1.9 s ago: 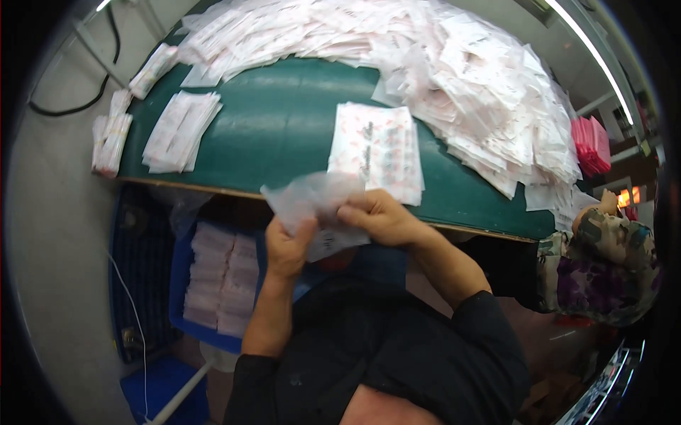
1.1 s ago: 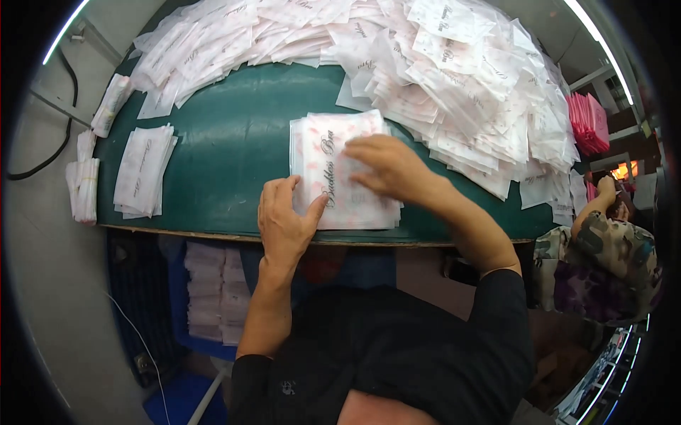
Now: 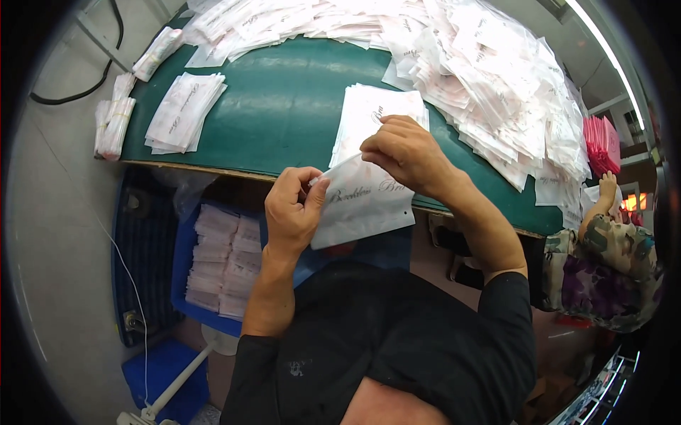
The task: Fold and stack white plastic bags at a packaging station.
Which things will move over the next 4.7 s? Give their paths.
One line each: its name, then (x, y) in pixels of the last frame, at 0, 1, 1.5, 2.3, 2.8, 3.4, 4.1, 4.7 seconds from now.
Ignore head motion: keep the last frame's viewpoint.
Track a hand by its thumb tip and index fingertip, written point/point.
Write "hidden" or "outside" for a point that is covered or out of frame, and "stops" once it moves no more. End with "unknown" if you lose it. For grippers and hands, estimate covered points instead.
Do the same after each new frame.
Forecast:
frosted plastic zip bag with black script: (360, 202) (345, 220) (349, 221) (340, 204) (331, 240) (339, 238) (343, 248) (326, 245)
left hand: (327, 178)/(317, 175) (324, 203)/(316, 200) (330, 203)/(323, 199) (311, 207)/(303, 204) (321, 218)/(313, 215) (330, 215)/(323, 212) (338, 217)/(328, 211) (329, 224)/(320, 219)
right hand: (364, 162)/(367, 152) (335, 201)/(330, 198) (341, 201)/(334, 197) (365, 202)/(362, 196) (337, 211)/(331, 208) (344, 209)/(338, 207) (350, 211)/(346, 206) (329, 227)/(332, 219)

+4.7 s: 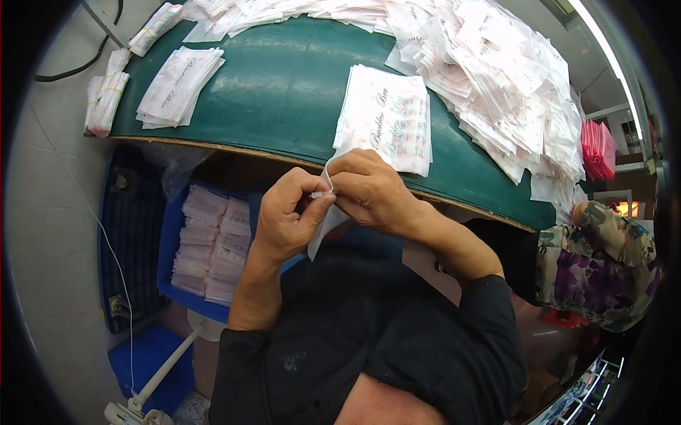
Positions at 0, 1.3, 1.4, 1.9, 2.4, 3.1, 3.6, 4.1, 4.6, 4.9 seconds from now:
frosted plastic zip bag with black script: (331, 216) (309, 166) (307, 156) (314, 160) (315, 155) (312, 153) (312, 191) (291, 168) (279, 152) (269, 128)
left hand: (331, 195)/(322, 190) (323, 213)/(326, 200) (303, 208)/(310, 187) (287, 179)/(286, 153) (278, 181)/(286, 182) (246, 163)/(246, 141) (282, 186)/(284, 181) (254, 188)/(258, 177) (232, 184)/(235, 181) (185, 170)/(193, 171)
right hand: (331, 199)/(335, 190) (343, 164)/(293, 117) (344, 168)/(297, 118) (344, 172)/(306, 119) (334, 170)/(313, 115) (319, 186)/(288, 156) (323, 188)/(290, 162) (285, 180)/(275, 169) (244, 137)/(243, 135) (214, 112)/(217, 116)

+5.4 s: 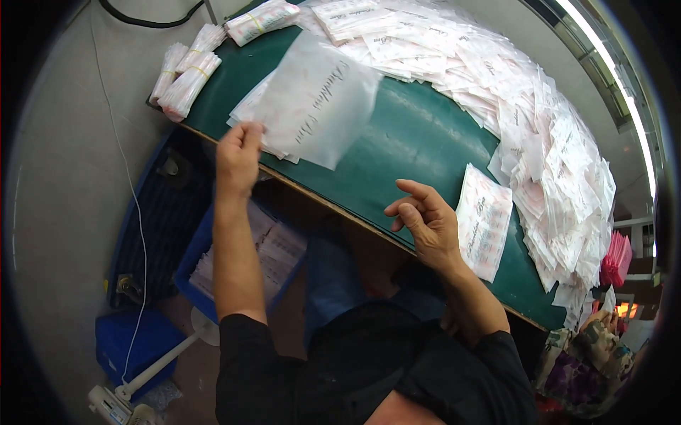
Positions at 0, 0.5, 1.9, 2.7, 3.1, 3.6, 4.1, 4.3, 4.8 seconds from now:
frosted plastic zip bag with black script: (317, 101) (278, 99) stops
frosted plastic zip bag with black script: (483, 220) (483, 220) (473, 269) (427, 298) (422, 302) (427, 287) (433, 237) (521, 159) hidden
left hand: (258, 125)/(265, 132) (476, 205)/(471, 191) (500, 286)/(498, 285) (457, 311)/(456, 308) (459, 327)/(464, 326) (439, 327)/(447, 316) (465, 279)/(461, 283) (468, 262)/(464, 266) (511, 231)/(510, 213)
right hand: (406, 202)/(401, 182) (504, 239)/(509, 225) (524, 279)/(531, 277) (464, 306)/(469, 304) (456, 327)/(458, 322) (498, 323)/(472, 275) (506, 285)/(499, 284) (578, 194)/(572, 193) (514, 235)/(517, 216)

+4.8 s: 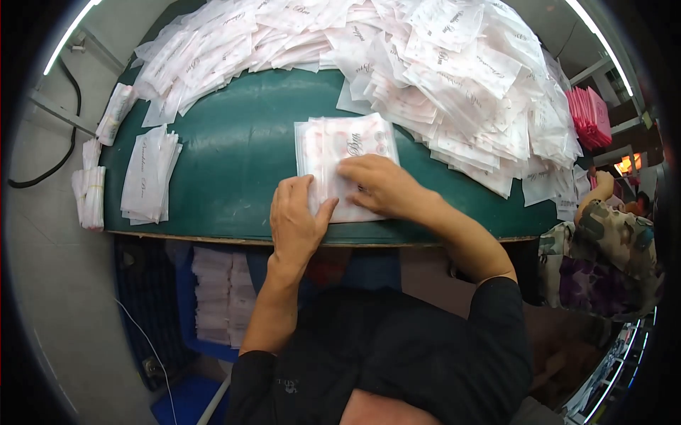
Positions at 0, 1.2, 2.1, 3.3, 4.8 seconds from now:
frosted plastic zip bag with black script: (345, 165) (316, 283) (279, 285) (436, 8) hidden
frosted plastic zip bag with black script: hidden (350, 170) (350, 170) (350, 170) (300, 285)
left hand: (331, 197)/(312, 177) (264, 317)/(259, 312) (217, 380)/(218, 319) (301, 207)/(290, 202) (250, 318)/(246, 315)
right hand: (352, 195)/(340, 170) (275, 322)/(262, 324) (275, 331)/(268, 322) (450, 21)/(470, 11) (264, 320)/(248, 324)

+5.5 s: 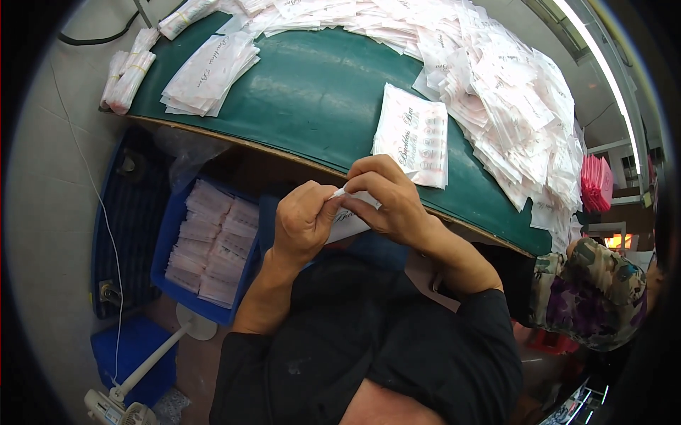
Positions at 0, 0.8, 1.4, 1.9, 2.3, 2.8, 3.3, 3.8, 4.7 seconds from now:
frosted plastic zip bag with black script: (351, 216) (360, 195) (354, 179) (468, 75) hidden hidden hidden hidden hidden
frosted plastic zip bag with black script: (412, 134) (412, 134) (412, 134) (412, 134) (412, 134) (417, 135) (382, 206) (359, 217) (340, 230)
left hand: (344, 192)/(338, 194) (370, 200)/(366, 195) (378, 206)/(372, 189) (379, 124)/(371, 131) (427, 123)/(417, 99) (414, 118)/(408, 114) (374, 170)/(367, 166) (348, 190)/(342, 187) (357, 214)/(356, 208)
right hand: (347, 202)/(350, 189) (370, 222)/(363, 204) (415, 155)/(371, 119) (523, 70)/(514, 71) (447, 122)/(446, 101) (445, 141)/(447, 117) (406, 170)/(409, 161) (363, 189)/(363, 181) (358, 231)/(353, 214)

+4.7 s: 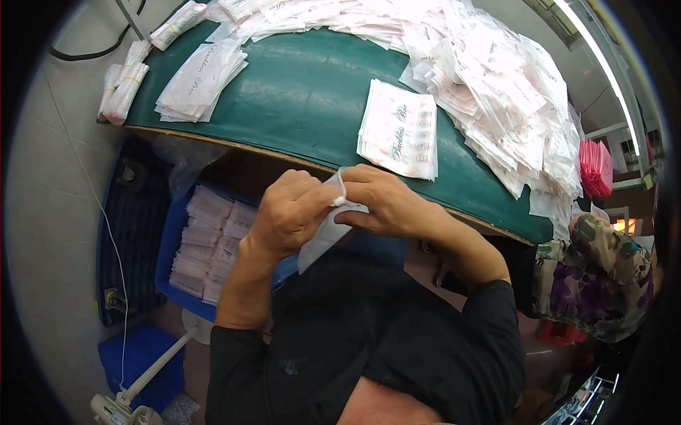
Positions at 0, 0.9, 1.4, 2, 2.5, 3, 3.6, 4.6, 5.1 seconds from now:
frosted plastic zip bag with black script: (330, 223) (355, 150) (494, 38) (491, 46) (491, 46) (491, 46) (491, 46) (491, 46) hidden
frosted plastic zip bag with black script: (399, 127) (399, 127) (399, 127) (417, 145) (356, 194) (351, 204) (335, 207) (343, 183) (439, 84)
left hand: (337, 202)/(335, 196) (350, 162)/(353, 165) (410, 113)/(402, 98) (415, 121)/(410, 117) (349, 158)/(342, 158) (337, 178)/(332, 175) (313, 186)/(309, 187) (370, 215)/(367, 194) (343, 144)/(345, 154)
right hand: (340, 219)/(335, 203) (410, 155)/(399, 153) (490, 48)/(502, 36) (424, 120)/(422, 108) (371, 155)/(373, 143) (347, 178)/(344, 169) (386, 193)/(384, 183) (387, 154)/(341, 123) (489, 68)/(481, 69)

